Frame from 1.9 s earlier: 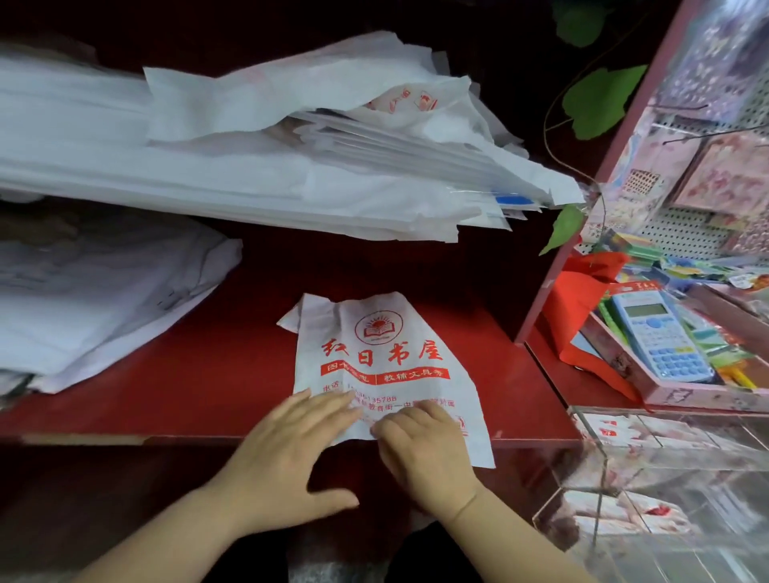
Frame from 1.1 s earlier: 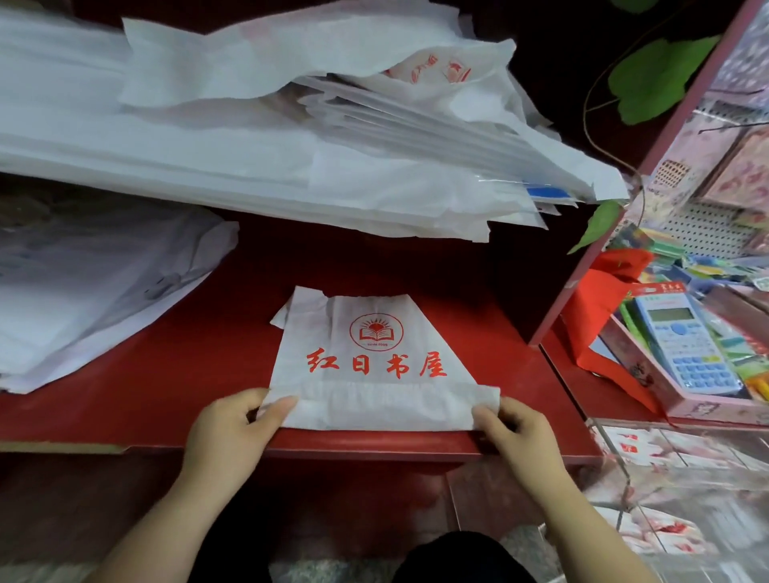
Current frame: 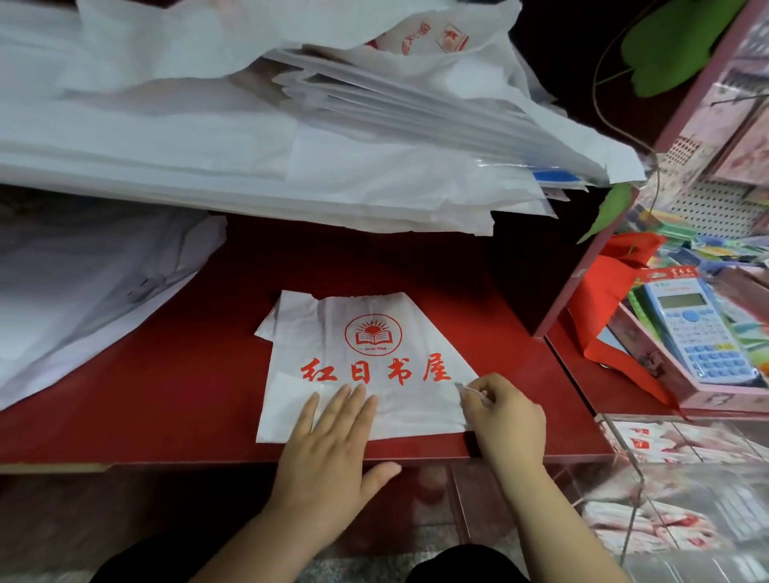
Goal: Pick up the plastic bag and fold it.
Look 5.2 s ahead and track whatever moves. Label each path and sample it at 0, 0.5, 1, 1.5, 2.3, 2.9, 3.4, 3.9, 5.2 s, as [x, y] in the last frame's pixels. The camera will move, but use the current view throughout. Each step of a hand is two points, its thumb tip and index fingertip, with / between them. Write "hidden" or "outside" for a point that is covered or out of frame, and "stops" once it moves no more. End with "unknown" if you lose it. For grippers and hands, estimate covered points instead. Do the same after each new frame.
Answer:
white plastic bag with red print: [364, 369] [366, 370] [322, 384] [328, 380] [325, 382] [303, 371] [318, 383] [376, 391] [363, 372]
left hand: [397, 430]/[364, 420] [397, 447]/[352, 449] [337, 423]/[298, 379] [321, 437]/[309, 355] [315, 426]/[309, 345] [234, 481]/[267, 434] [352, 479]/[365, 470] [212, 436]/[231, 410] [177, 366]/[209, 349]
right hand: [467, 383]/[467, 391] [426, 414]/[434, 405] [435, 357]/[437, 331] [403, 313]/[398, 307] [427, 340]/[424, 322] [403, 370]/[384, 347] [391, 499]/[366, 452] [471, 470]/[456, 445] [445, 373]/[463, 393]

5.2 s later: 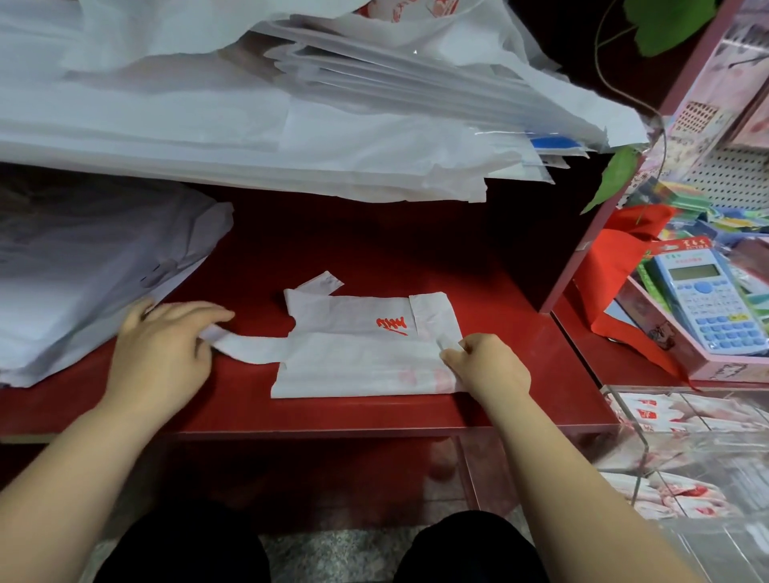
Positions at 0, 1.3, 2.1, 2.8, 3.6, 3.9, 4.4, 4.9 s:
white plastic bag with red print: [367, 347] [364, 348] [367, 362] [372, 349] [353, 354] [347, 351] [353, 355] [358, 364]
left hand: [188, 343]/[218, 328] [385, 364]/[368, 322] [457, 401]/[448, 354] [445, 383]/[450, 355] [421, 405]/[423, 403] [415, 399]/[431, 394] [348, 328]/[335, 294] [304, 368]/[270, 326]
right hand: [449, 349]/[466, 367] [438, 414]/[431, 349] [457, 347]/[466, 344] [458, 359]/[459, 347] [456, 375]/[450, 360] [435, 393]/[426, 394] [438, 380]/[421, 349] [464, 400]/[476, 375]

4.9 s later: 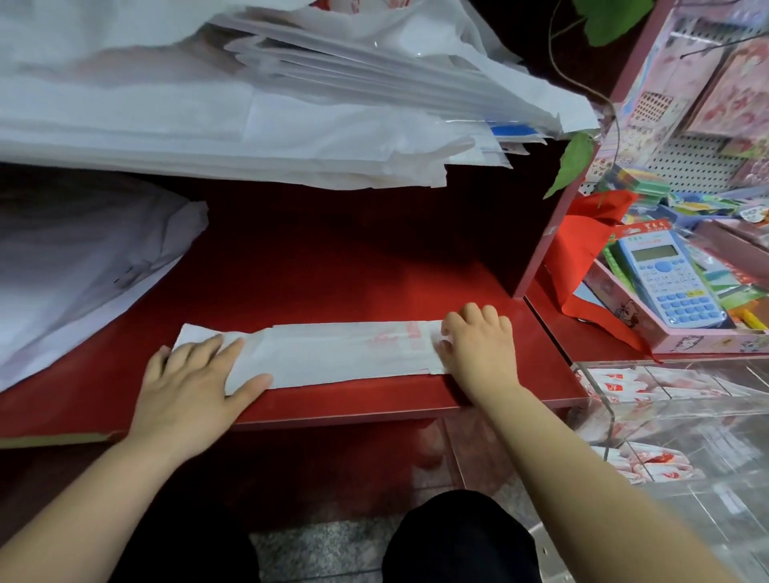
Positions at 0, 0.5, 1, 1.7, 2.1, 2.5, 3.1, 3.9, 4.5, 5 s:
white plastic bag with red print: [336, 353] [337, 363] [377, 366] [409, 380] [407, 360] [405, 354] [393, 343] [406, 342] [382, 379] [368, 358]
left hand: [281, 359]/[247, 321] [182, 443]/[223, 415] [348, 498]/[359, 473] [381, 403]/[390, 415] [372, 350]/[376, 352] [406, 375]/[418, 356] [352, 356]/[369, 359] [405, 356]/[398, 329] [341, 425]/[374, 407] [354, 389]/[355, 382]
right hand: [442, 384]/[452, 358] [375, 391]/[383, 349] [374, 425]/[360, 402] [423, 415]/[412, 418] [428, 346]/[429, 361] [414, 339]/[433, 353] [415, 352]/[412, 355] [420, 352]/[426, 352] [407, 453]/[401, 374] [389, 384]/[390, 394]

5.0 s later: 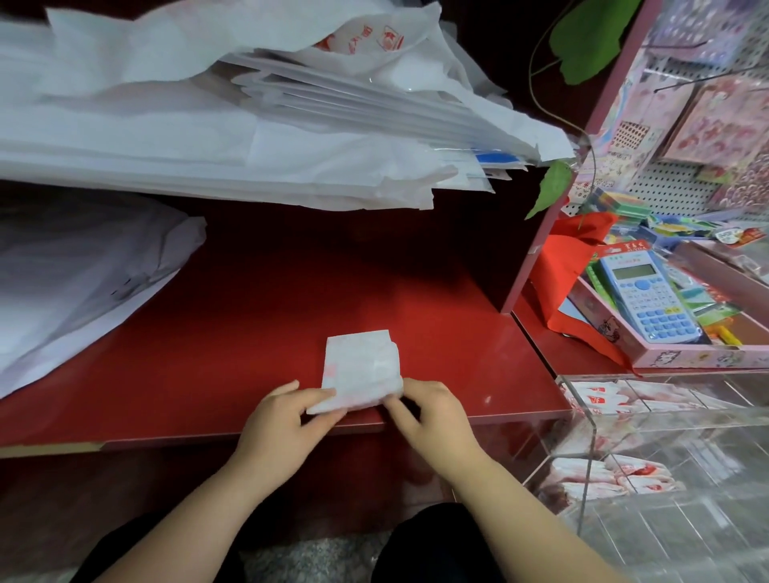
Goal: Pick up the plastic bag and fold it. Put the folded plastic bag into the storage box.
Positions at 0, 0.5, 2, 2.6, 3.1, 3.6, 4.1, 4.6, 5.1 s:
white plastic bag with red print: [361, 370] [362, 368] [475, 424] [758, 435] [764, 373] [730, 372] [709, 398] [708, 404] [730, 405]
left hand: [346, 400]/[347, 394] [343, 342]/[325, 367] [473, 431]/[426, 435] [755, 453]/[700, 443] [712, 414]/[698, 375] [716, 415]/[711, 388] [679, 407]/[658, 385] [651, 423]/[648, 396] [665, 412]/[639, 402]
right hand: [381, 395]/[381, 406] [386, 365]/[389, 352] [481, 450]/[492, 443] [751, 444]/[765, 462] outside/[765, 374] [739, 381]/[738, 378] [731, 391]/[695, 389] [715, 391]/[711, 392] outside/[744, 378]

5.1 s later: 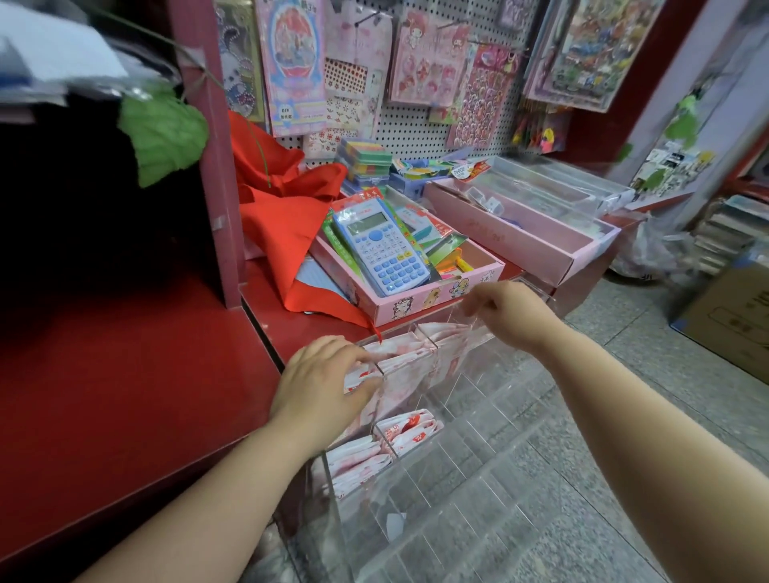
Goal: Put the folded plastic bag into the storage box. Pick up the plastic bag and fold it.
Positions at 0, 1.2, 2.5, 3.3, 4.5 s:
left hand: [381, 377]/[375, 365] outside unknown
right hand: [480, 304]/[459, 306] outside outside [3, 568]/outside outside

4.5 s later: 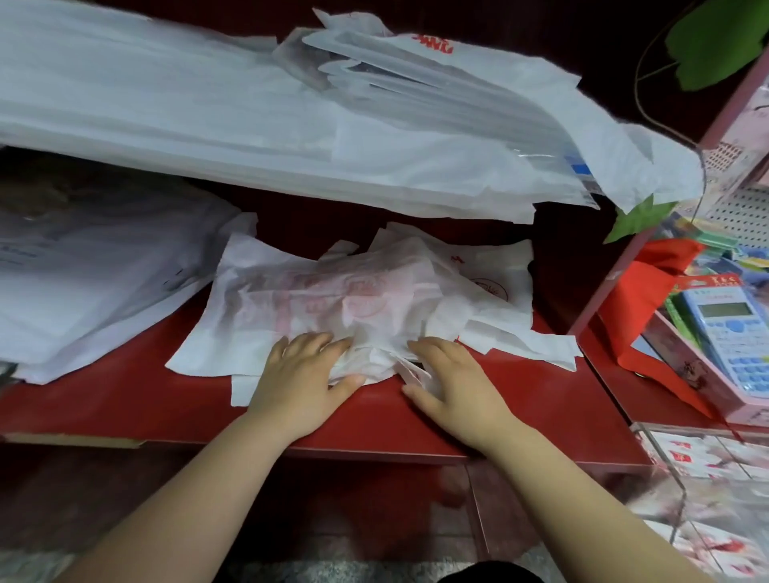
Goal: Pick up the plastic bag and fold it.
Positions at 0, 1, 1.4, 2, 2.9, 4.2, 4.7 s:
white plastic bag with red print: [336, 303] [342, 311] [331, 314] [373, 323] [370, 376] [377, 351] [373, 354]
bunch of white printed plastic bags: [469, 288] [463, 291] [470, 295] [472, 272] [476, 288] stops
left hand: [359, 375]/[356, 322] [321, 377]/[298, 330] [300, 363]/[303, 336] [337, 387]/[364, 342] [234, 457]/[259, 428] [275, 398]/[262, 385] [360, 417]/[371, 346]
right hand: [398, 383]/[401, 337] [475, 350]/[464, 317] [363, 435]/[368, 413] [519, 345]/[512, 329] [451, 412]/[440, 385] [487, 373]/[486, 388] [495, 380]/[505, 358]

